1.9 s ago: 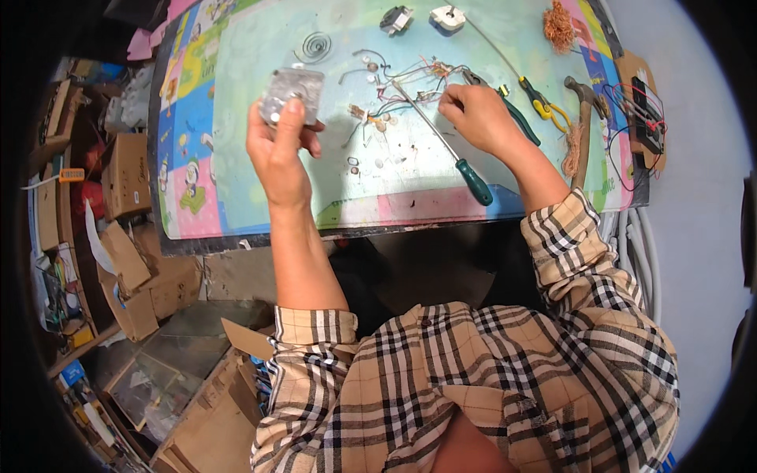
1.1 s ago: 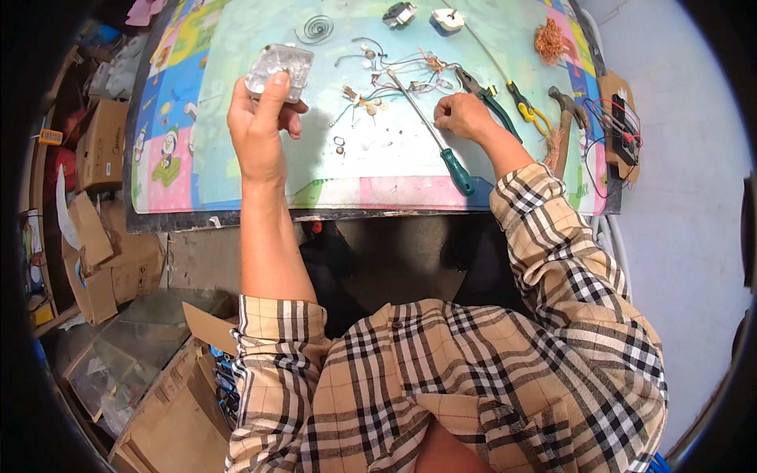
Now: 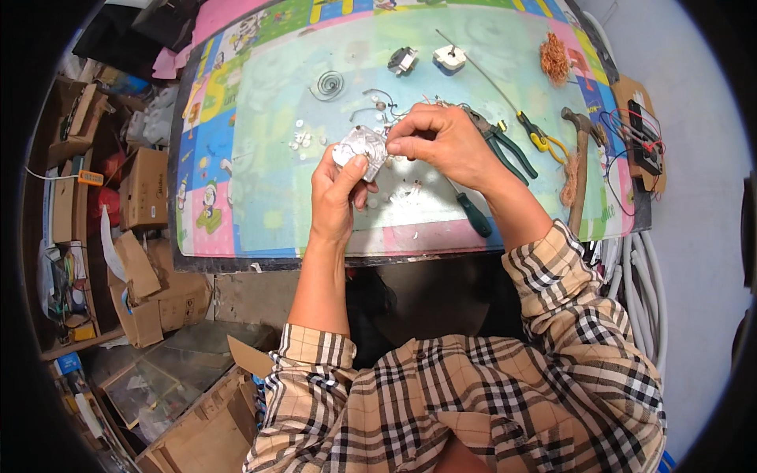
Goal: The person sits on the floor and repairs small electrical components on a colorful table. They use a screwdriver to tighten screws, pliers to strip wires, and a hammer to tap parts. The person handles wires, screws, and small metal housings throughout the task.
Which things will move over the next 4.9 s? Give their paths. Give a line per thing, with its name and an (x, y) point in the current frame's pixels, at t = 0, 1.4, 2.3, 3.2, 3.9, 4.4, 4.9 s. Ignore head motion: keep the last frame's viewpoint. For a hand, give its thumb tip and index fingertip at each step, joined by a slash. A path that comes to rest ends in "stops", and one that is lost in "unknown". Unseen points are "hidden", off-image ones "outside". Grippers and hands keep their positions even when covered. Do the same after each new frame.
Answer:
gray translucent timer housing: (362, 151) (345, 150) (337, 158) (370, 171) (369, 171) (358, 169) (350, 168)
long screwdriver with yellow and black handle: (506, 99) (506, 99) (550, 45) (567, 176) (562, 176) (549, 153) (547, 133)
left hand: (361, 156)/(363, 147) (332, 146)/(345, 150) (326, 159)/(343, 159) (377, 171)/(369, 165) (377, 173)/(368, 165) (367, 170)/(354, 167) (359, 169)/(346, 165)
right hand: (393, 148)/(393, 145) (465, 206)/(481, 192) (589, 46)/(597, 40) unknown

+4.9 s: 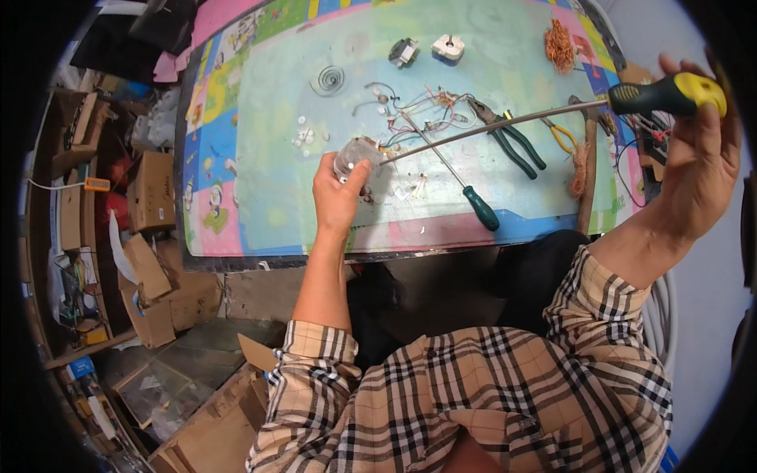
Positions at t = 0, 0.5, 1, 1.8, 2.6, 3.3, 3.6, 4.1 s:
gray translucent timer housing: (358, 160) (356, 158) (383, 190) (385, 203) (385, 203) (368, 193) (364, 189) (353, 171)
long screwdriver with yellow and black handle: (556, 111) (568, 119) (546, 138) (508, 145) (502, 149) (516, 111) (513, 111) (498, 112)
left hand: (367, 160)/(355, 158) (362, 158)/(351, 160) (384, 180)/(379, 190) (388, 191)/(381, 203) (390, 193)/(382, 205) (375, 189)/(364, 198) (370, 184)/(361, 193) (361, 170)/(350, 174)

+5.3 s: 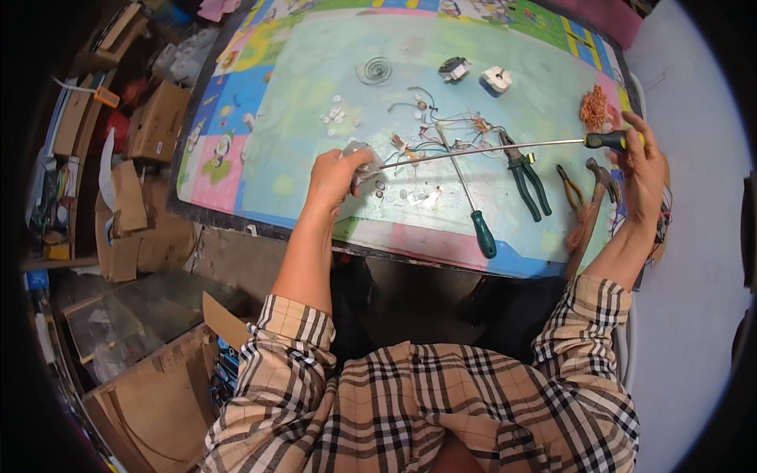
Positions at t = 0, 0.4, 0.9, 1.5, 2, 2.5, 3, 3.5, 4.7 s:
gray translucent timer housing: (361, 163) (347, 161) (351, 156) (384, 153) (413, 144) (440, 155) (470, 130) (504, 91) (504, 91)
long screwdriver with yellow and black handle: (532, 144) (543, 132) (540, 135) (572, 150) (553, 122) stops
white switch contact block with wires: (480, 124) (480, 124) (480, 124) (480, 124) (480, 124) (480, 124) (480, 124) (480, 124) (524, 113)
left hand: (373, 151)/(364, 164) (355, 158)/(344, 162) (361, 155)/(349, 157) (389, 162)/(364, 150) (416, 158)/(396, 135) (437, 170)/(430, 140) (440, 168)/(434, 141) (437, 178)/(432, 164) (373, 135)/(361, 129)
right hand: (635, 125)/(626, 113) (602, 121)/(594, 99) (605, 117)/(596, 106) (629, 137)/(621, 146) (592, 155)/(597, 156) (460, 147)/(458, 135) (482, 135)/(486, 120) (518, 126)/(523, 117) (531, 98)/(525, 104)

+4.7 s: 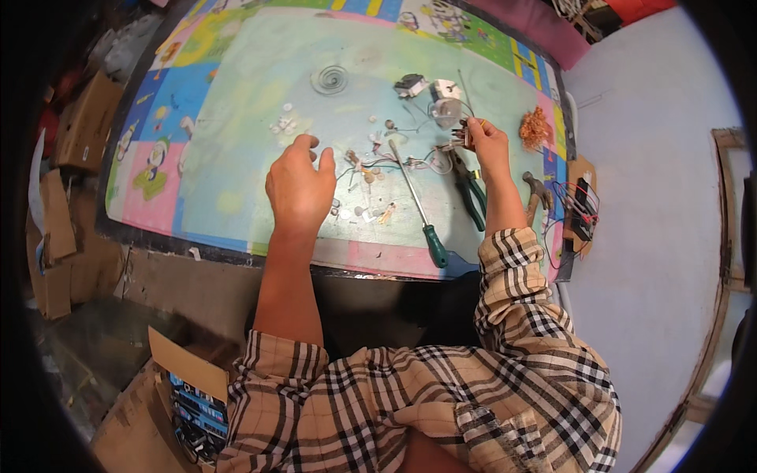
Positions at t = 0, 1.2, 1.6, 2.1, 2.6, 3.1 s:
white switch contact block with wires: (465, 135) (411, 160) (412, 160) (413, 156) (405, 155) (404, 157)
left hand: (328, 153)/(315, 146) (398, 179)/(395, 152) (398, 181)/(395, 155) (402, 174)/(392, 162) (390, 161)/(388, 166) (385, 155)/(385, 160)
right hand: (471, 120)/(464, 123) (423, 138)/(407, 144) (421, 139)/(404, 144) (421, 138)/(407, 144) (416, 137)/(401, 140) (413, 139)/(399, 143)

